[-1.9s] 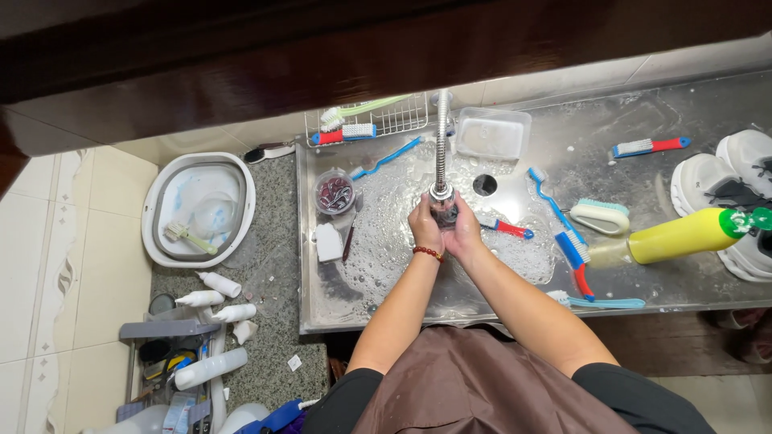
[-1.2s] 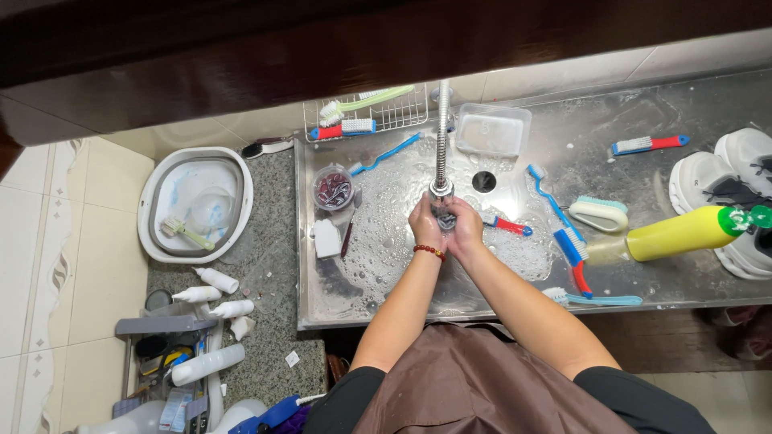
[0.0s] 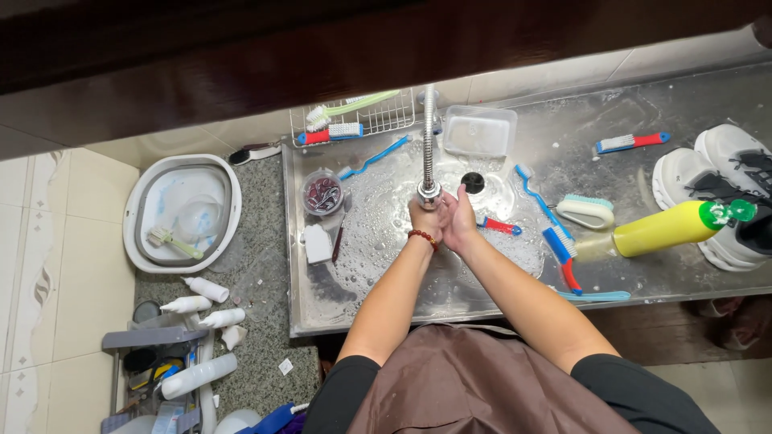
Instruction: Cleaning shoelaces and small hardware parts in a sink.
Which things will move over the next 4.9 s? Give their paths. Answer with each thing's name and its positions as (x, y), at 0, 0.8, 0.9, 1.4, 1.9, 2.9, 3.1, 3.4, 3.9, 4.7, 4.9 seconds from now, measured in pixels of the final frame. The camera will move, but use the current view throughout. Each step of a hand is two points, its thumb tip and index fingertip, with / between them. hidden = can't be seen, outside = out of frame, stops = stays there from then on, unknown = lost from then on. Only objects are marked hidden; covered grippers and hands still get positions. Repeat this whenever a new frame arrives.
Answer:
left hand: (440, 194)/(438, 193) (423, 203)/(425, 202) (408, 199)/(416, 197) (405, 195)/(427, 197) (411, 193)/(429, 187) (436, 194)/(438, 194) (436, 197)/(434, 199) (429, 192)/(437, 193) (430, 192)/(431, 198) (432, 201)/(436, 202) (422, 195)/(427, 204)
right hand: (463, 185)/(432, 189) (440, 186)/(422, 193) (436, 189)/(420, 194) (429, 190)/(428, 193) (428, 190)/(422, 180) (455, 185)/(435, 190) (454, 190)/(429, 195) (452, 187)/(433, 188) (438, 194)/(420, 197) (449, 182)/(431, 192) (434, 192)/(427, 194)

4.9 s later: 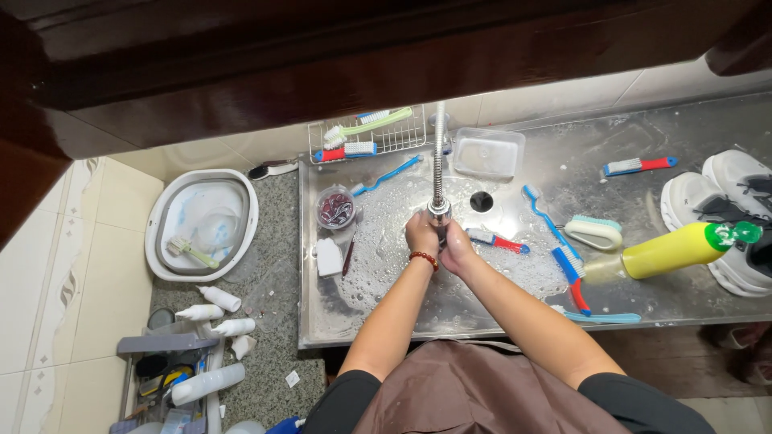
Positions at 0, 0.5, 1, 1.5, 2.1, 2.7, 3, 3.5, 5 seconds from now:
left hand: (429, 214)/(434, 222) (433, 221)/(436, 222) (421, 225)/(424, 221) (442, 220)/(448, 216) (437, 213)/(444, 209) (422, 211)/(436, 204) (440, 221)/(444, 223) (440, 218)/(444, 216) (422, 222)/(440, 221)

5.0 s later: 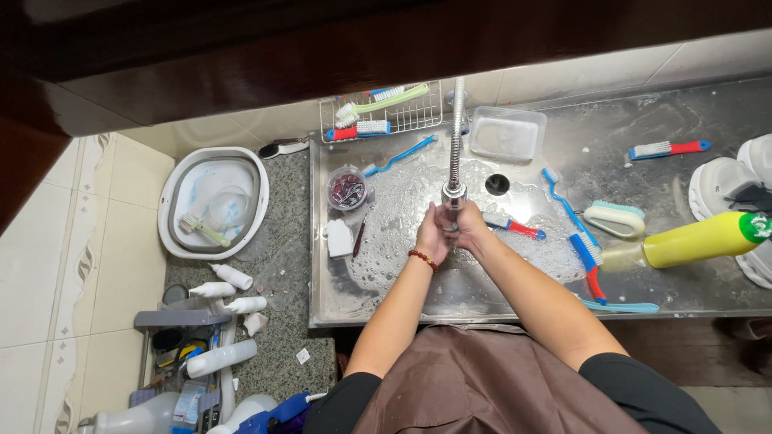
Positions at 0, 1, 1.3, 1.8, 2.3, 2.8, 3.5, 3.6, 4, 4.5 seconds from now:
bundle of dark grey shoelaces: (450, 225) (456, 216) (458, 214) (462, 211) (464, 211) (466, 212) (455, 215) (457, 215) (456, 211) (454, 206)
left hand: (434, 203)/(453, 203) (456, 197)/(456, 200) (452, 195)/(460, 194) (458, 199)/(459, 206) (467, 202)/(465, 193) (468, 206)/(466, 200) (446, 209)/(439, 202) (445, 206)/(437, 202) (439, 196)/(459, 193) (451, 191)/(454, 199)
right hand: (450, 196)/(447, 205) (470, 189)/(445, 200) (463, 189)/(448, 197) (470, 189)/(452, 196) (463, 191)/(453, 193) (478, 180)/(460, 180) (458, 193)/(446, 196) (453, 194)/(446, 199) (447, 198)/(452, 197) (471, 194)/(449, 202)

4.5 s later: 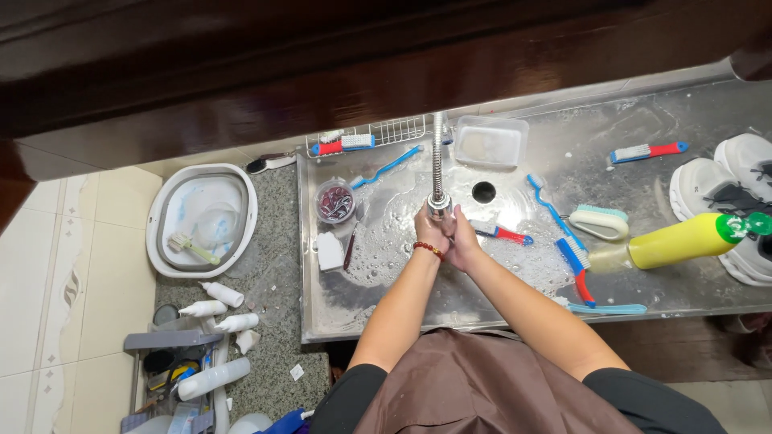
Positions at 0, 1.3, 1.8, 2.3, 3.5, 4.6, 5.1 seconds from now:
left hand: (439, 204)/(442, 211) (434, 211)/(447, 208) (442, 210)/(450, 209) (447, 205)/(448, 209) (429, 207)/(447, 201) (442, 203)/(445, 195) (441, 203)/(441, 205)
right hand: (459, 205)/(438, 214) (462, 200)/(446, 198) (450, 200)/(437, 207) (467, 189)/(446, 191) (434, 209)/(442, 208) (451, 193)/(437, 202) (453, 185)/(439, 199)

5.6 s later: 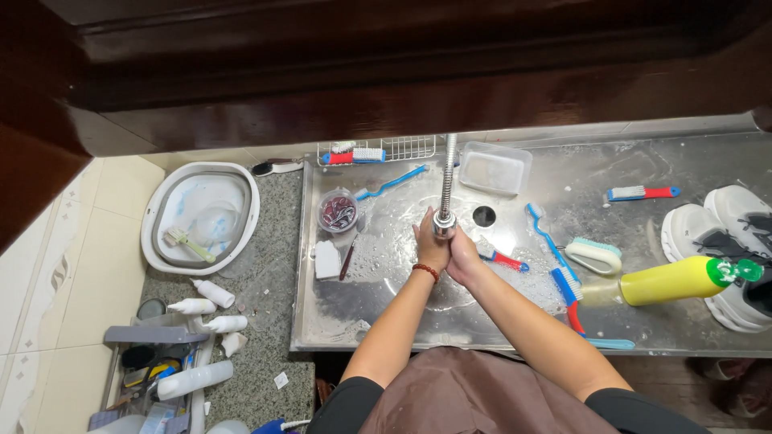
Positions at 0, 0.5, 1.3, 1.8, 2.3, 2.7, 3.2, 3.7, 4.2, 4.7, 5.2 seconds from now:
bundle of dark grey shoelaces: (443, 246) (436, 247) (445, 249) (440, 248) (436, 247) (449, 251) (466, 256) (464, 269) (463, 267) (515, 249) hidden
left hand: (453, 224)/(440, 210) (426, 228)/(423, 218) (436, 225)/(443, 230) (438, 222)/(447, 217) (437, 230)/(436, 230) (438, 231)/(445, 245) (467, 249)/(461, 243) (466, 270)/(436, 243) (457, 274)/(451, 265) (480, 320)/(476, 293) (333, 370)/(353, 353)
right hand: (454, 219)/(439, 217) (440, 225)/(431, 229) (456, 225)/(454, 208) (449, 183)/(438, 159) (467, 201)/(469, 178) (460, 242)/(447, 252) (471, 240)/(446, 253) (457, 249)/(451, 247) (451, 247)/(461, 255) (507, 259)/(506, 255) (359, 363)/(345, 348)

